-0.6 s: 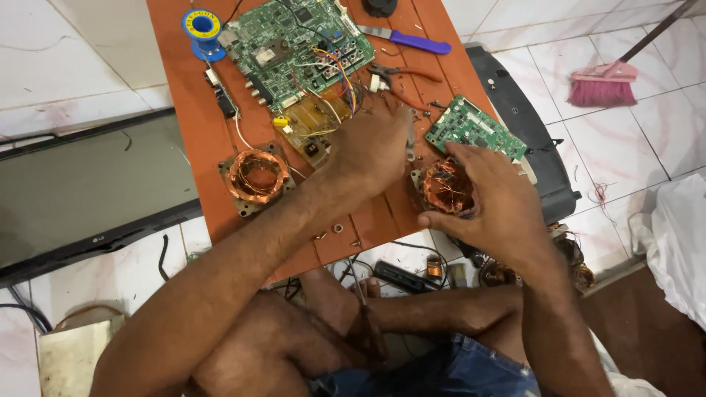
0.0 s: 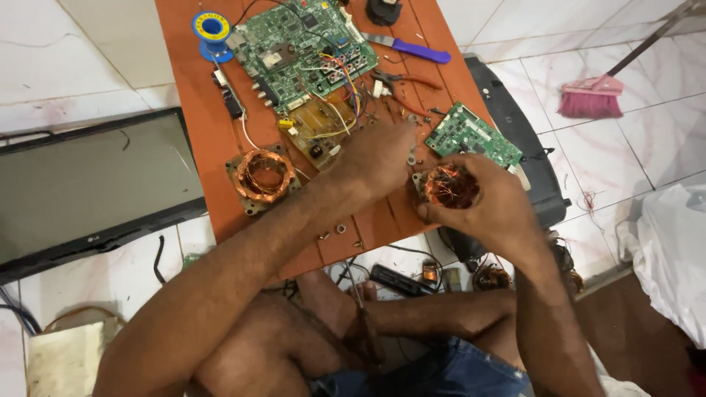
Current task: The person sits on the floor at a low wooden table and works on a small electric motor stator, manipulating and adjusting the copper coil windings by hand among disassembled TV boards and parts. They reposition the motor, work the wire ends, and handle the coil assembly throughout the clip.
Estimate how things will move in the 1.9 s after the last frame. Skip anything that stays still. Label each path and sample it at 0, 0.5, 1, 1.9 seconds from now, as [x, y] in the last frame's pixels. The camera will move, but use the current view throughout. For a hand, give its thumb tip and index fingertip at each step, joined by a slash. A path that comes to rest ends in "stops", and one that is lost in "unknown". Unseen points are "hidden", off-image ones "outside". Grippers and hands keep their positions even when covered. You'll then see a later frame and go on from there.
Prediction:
left hand: [396, 161]/[398, 150] [419, 139]/[435, 120] [425, 146]/[443, 128] [450, 163]/[468, 149]
right hand: [426, 217]/[444, 172] [423, 206]/[468, 137] [415, 217]/[449, 158] [424, 225]/[447, 171]

